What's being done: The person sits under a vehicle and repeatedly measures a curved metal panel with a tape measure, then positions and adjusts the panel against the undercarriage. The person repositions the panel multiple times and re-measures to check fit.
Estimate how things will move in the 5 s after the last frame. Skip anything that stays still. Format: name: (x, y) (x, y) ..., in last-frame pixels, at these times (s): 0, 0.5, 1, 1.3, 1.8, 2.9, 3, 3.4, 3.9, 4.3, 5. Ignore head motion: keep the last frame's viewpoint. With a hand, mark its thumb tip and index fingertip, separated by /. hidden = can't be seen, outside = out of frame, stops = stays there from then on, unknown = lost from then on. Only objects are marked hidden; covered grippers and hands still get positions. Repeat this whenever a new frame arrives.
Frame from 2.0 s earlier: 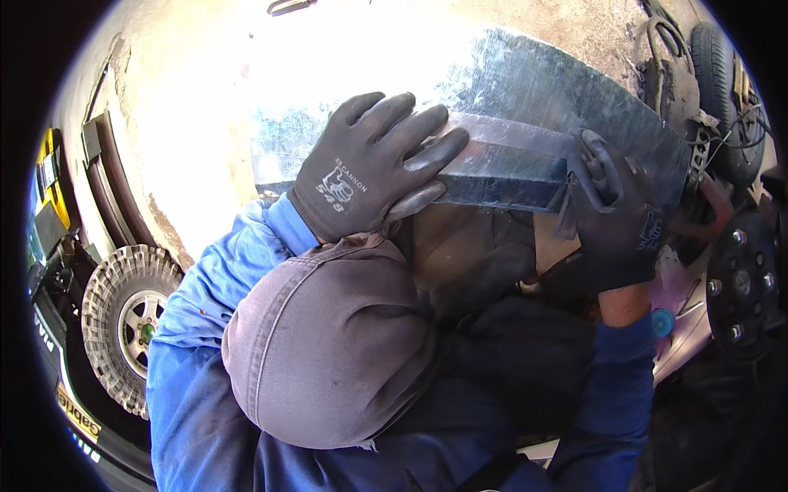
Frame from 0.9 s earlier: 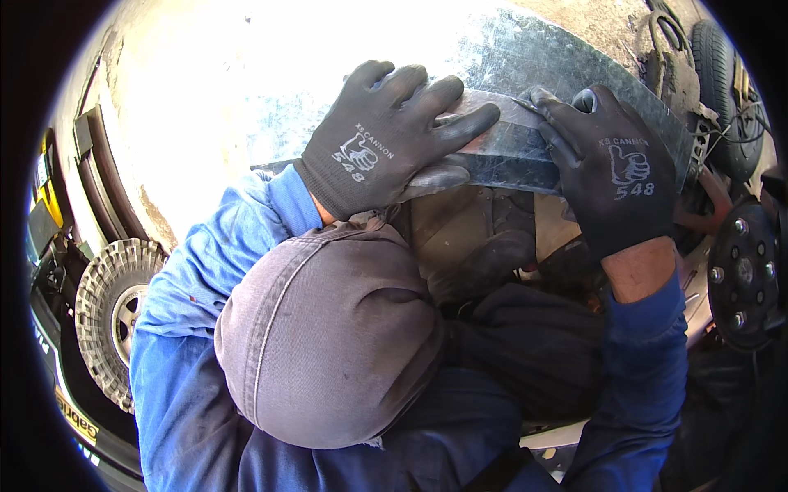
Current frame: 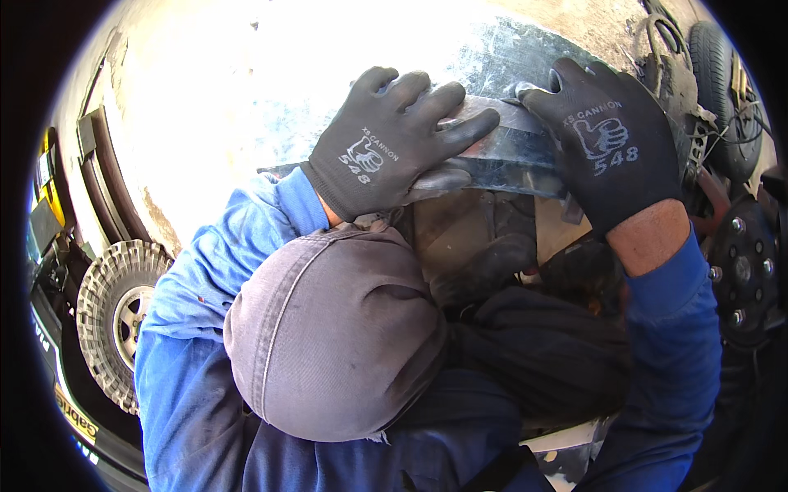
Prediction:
steel ruler: (507, 114) (506, 113) (511, 114) (511, 121) (517, 133) (507, 153) (479, 152) (438, 183) hidden hidden (476, 212)
blue-handled scriber: (517, 102) (516, 101) (526, 104) (558, 143) (561, 149) (543, 161) hidden hidden hidden hidden hidden
left hand: (464, 177)/(490, 123) (463, 174)/(489, 122) (462, 178)/(490, 121) (457, 178)/(484, 126) (452, 177)/(471, 132) (438, 168)/(464, 107) (412, 166)/(427, 108) (311, 217)/(294, 187) (329, 239)/(317, 220) (328, 211)/(320, 197) (326, 216)/(315, 198)
right hand: (570, 119)/(543, 95) (559, 104)/(527, 82) (575, 113)/(548, 87) (568, 153)/(574, 114) (560, 157)/(577, 122) (540, 181)/(555, 154) (530, 199)/(537, 169) (469, 225)/(479, 206) (477, 214)/(487, 197) (579, 224)/(579, 212) (552, 299)/(551, 262)

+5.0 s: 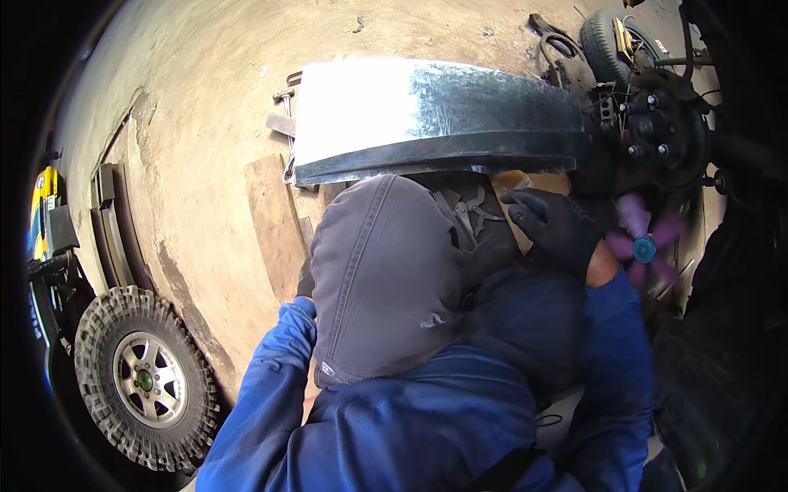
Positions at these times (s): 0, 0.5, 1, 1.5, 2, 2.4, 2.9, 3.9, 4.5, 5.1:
blue-handled scriber: hidden (550, 116) (587, 105) (583, 115) (564, 125) (554, 125) (542, 126) (539, 125) (538, 125) (561, 120)
yellow tape measure: (360, 214) (389, 106) (534, 71) (413, 92) (390, 138) (408, 133) (404, 134) (406, 133) stops
left hand: (332, 256)/(322, 245) (388, 109)/(420, 91) (561, 104)/(552, 62) (428, 113)/(408, 101) (398, 140)/(418, 124) (404, 144)/(439, 132) (397, 148)/(426, 136) (399, 151)/(427, 139) (407, 152)/(432, 137) (409, 154)/(434, 139)
right hand: (515, 215)/(507, 199) (521, 120)/(509, 86) (578, 84)/(561, 65) (551, 116)/(549, 109) (540, 127)/(537, 120) (529, 126)/(527, 122) (519, 131)/(518, 128) (514, 133)/(515, 129) (514, 132)/(514, 125) (538, 126)/(534, 117)

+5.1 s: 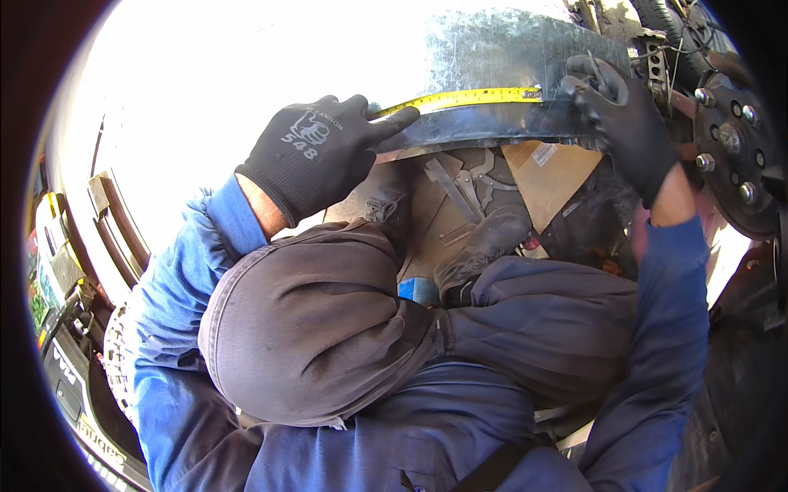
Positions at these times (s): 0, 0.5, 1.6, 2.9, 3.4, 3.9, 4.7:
blue-handled scriber: (603, 82) (641, 169) (554, 121) (550, 136) (591, 126) (550, 109) (544, 139)
left hand: (371, 142)/(408, 113) (362, 145)/(406, 107) (363, 153)/(411, 110) (359, 157)/(405, 119) (365, 147)/(412, 112) (362, 150)/(407, 112) (355, 153)/(409, 114)
right hand: (569, 90)/(563, 72) (631, 172)/(619, 111) (562, 145)/(561, 128) (544, 167)/(550, 145) (584, 144)/(590, 123) (526, 124)/(530, 108) (545, 163)/(549, 132)

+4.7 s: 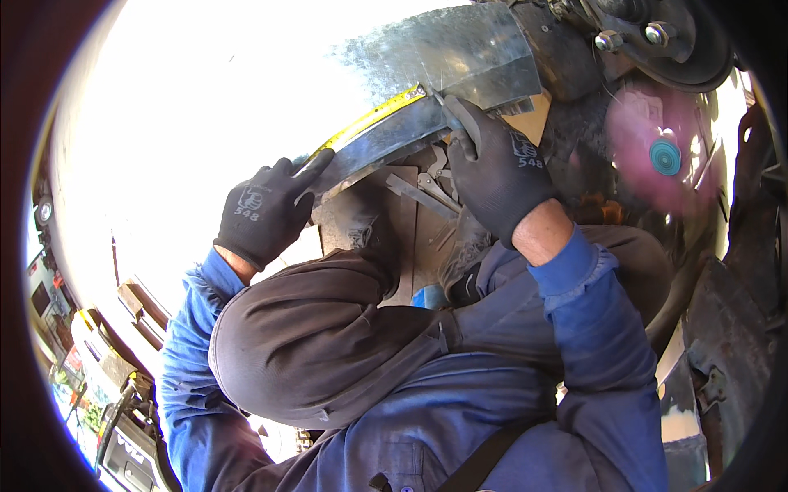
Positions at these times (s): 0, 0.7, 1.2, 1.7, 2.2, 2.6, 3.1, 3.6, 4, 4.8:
blue-handled scriber: (451, 116) (469, 153) (524, 77) (540, 55) (543, 58) (542, 53) (539, 55) (542, 58) stops
yellow tape measure: (299, 169) (298, 167) (300, 168) (314, 155) (393, 97) (399, 93) (383, 102) (365, 102) (352, 113) (355, 122)
left hand: (304, 199)/(330, 152) (304, 194)/(330, 150) (305, 196)/(327, 151) (319, 170)/(350, 121) (391, 113)/(427, 78) (400, 107)/(433, 76) (392, 119)/(409, 90) (380, 120)/(376, 92) (370, 128)/(370, 96) (373, 134)/(387, 101)
right hand: (457, 137)/(457, 106) (472, 165)/(473, 143) (508, 96)/(513, 83) (522, 58)/(522, 53) (526, 58)/(524, 56) (523, 55)/(530, 51) (521, 56)/(530, 55) (518, 63)/(531, 58) stops

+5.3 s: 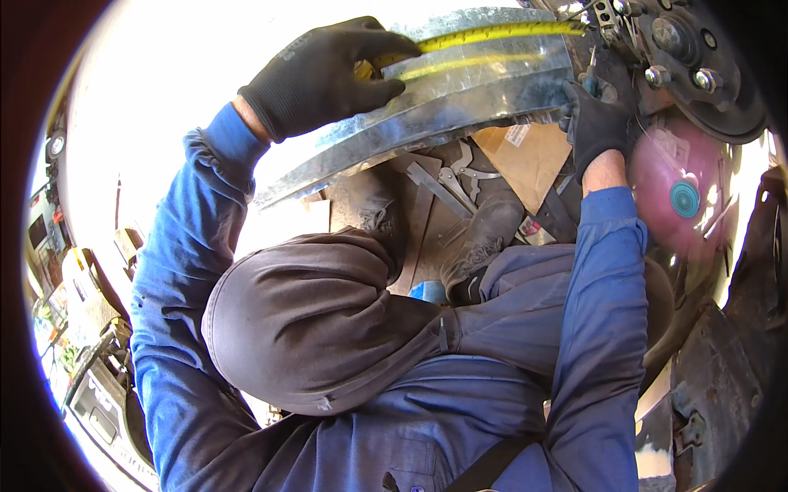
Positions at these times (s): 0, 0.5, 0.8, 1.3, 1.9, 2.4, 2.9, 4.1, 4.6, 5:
blue-handled scriber: (590, 80) (593, 82) (605, 75) (521, 62) (500, 60) (510, 60) (504, 61) (595, 67) (590, 61) (585, 62)
yellow tape measure: (368, 70) (349, 91) (266, 169) (293, 166) (295, 163) (318, 148) (325, 141) (415, 97) (422, 88) (403, 92)
left hand: (399, 84)/(415, 50) (373, 102)/(390, 72) (287, 168)/(303, 143) (305, 167)/(321, 150) (310, 163)/(324, 145) (315, 160)/(344, 132) (319, 160)/(352, 132) (407, 117)/(452, 82) (416, 101)/(457, 77) (404, 107)/(434, 77)
right hand: (562, 80)/(577, 79) (565, 79)/(579, 82) (576, 75)/(581, 70) (492, 71)/(494, 64) (475, 75)/(474, 68) (481, 75)/(483, 65) (475, 77)/(476, 66) (572, 67)/(563, 60) (562, 61)/(560, 56) (556, 67)/(561, 63)

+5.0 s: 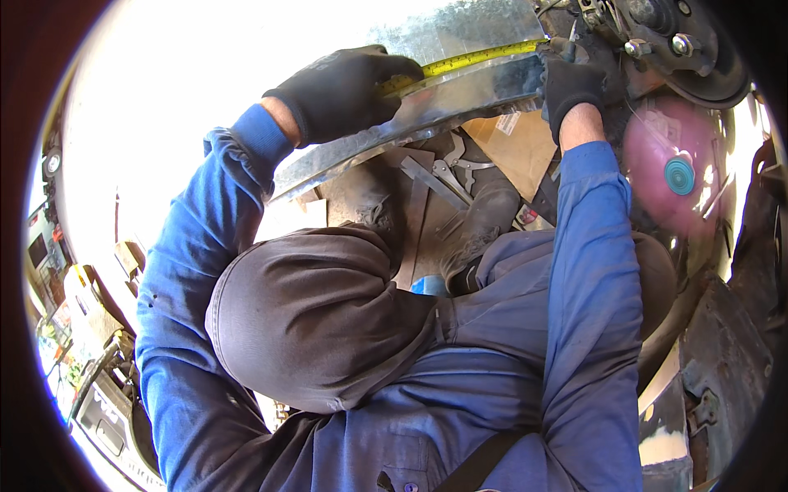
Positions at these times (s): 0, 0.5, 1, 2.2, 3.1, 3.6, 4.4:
yellow tape measure: (392, 86) (384, 88) (386, 94) (377, 96) (287, 32) hidden hidden
curved sheet metal panel: (400, 69) (400, 69) (400, 69) (400, 69) (385, 86) stops
left hand: (393, 100)/(421, 69) (373, 102)/(408, 80) (377, 113)/(415, 85) (377, 113)/(408, 85) (311, 45)/outside (313, 253)/(308, 232) (321, 182)/(309, 146)

